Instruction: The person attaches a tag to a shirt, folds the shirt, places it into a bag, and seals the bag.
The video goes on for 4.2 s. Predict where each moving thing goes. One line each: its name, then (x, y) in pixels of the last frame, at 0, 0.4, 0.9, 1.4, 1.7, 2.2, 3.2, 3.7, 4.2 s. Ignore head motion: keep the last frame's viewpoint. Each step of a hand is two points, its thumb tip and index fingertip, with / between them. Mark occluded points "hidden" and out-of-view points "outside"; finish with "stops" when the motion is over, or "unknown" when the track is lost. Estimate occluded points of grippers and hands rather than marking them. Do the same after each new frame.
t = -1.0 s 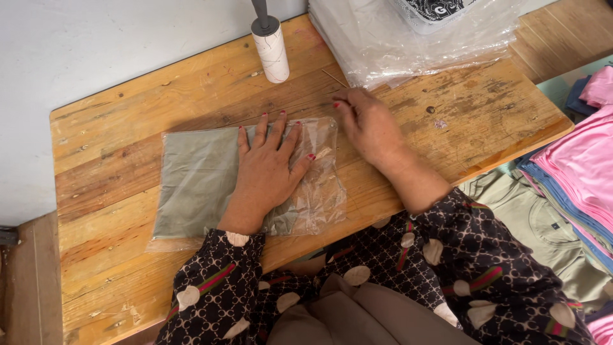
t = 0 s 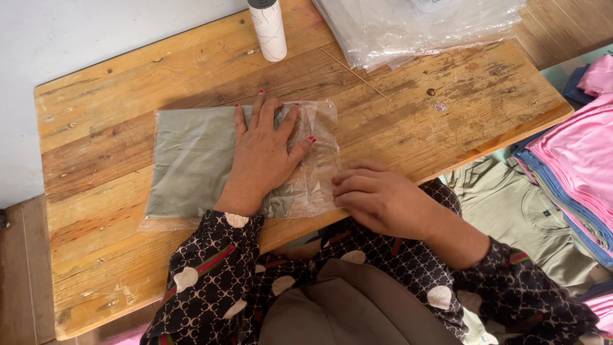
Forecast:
olive green folded shirt in clear plastic bag: (241, 163) (247, 163) (248, 164) (247, 166) (252, 194) (237, 194) (236, 191) (221, 197) (225, 202)
left hand: (313, 139)/(298, 111) (322, 148)/(310, 113) (327, 149)/(307, 113) (329, 226)/(323, 231) (290, 288)/(288, 291) (241, 296)/(237, 303) (234, 277)/(226, 268) (109, 261)/(130, 258) (106, 188)/(87, 174)
right hand: (345, 205)/(334, 201) (365, 209)/(353, 199) (350, 159)/(336, 154) (349, 158)/(343, 151) (366, 212)/(343, 189) (342, 189)/(327, 193) (327, 222)/(317, 189) (326, 160)/(317, 165) (254, 100)/(242, 82)

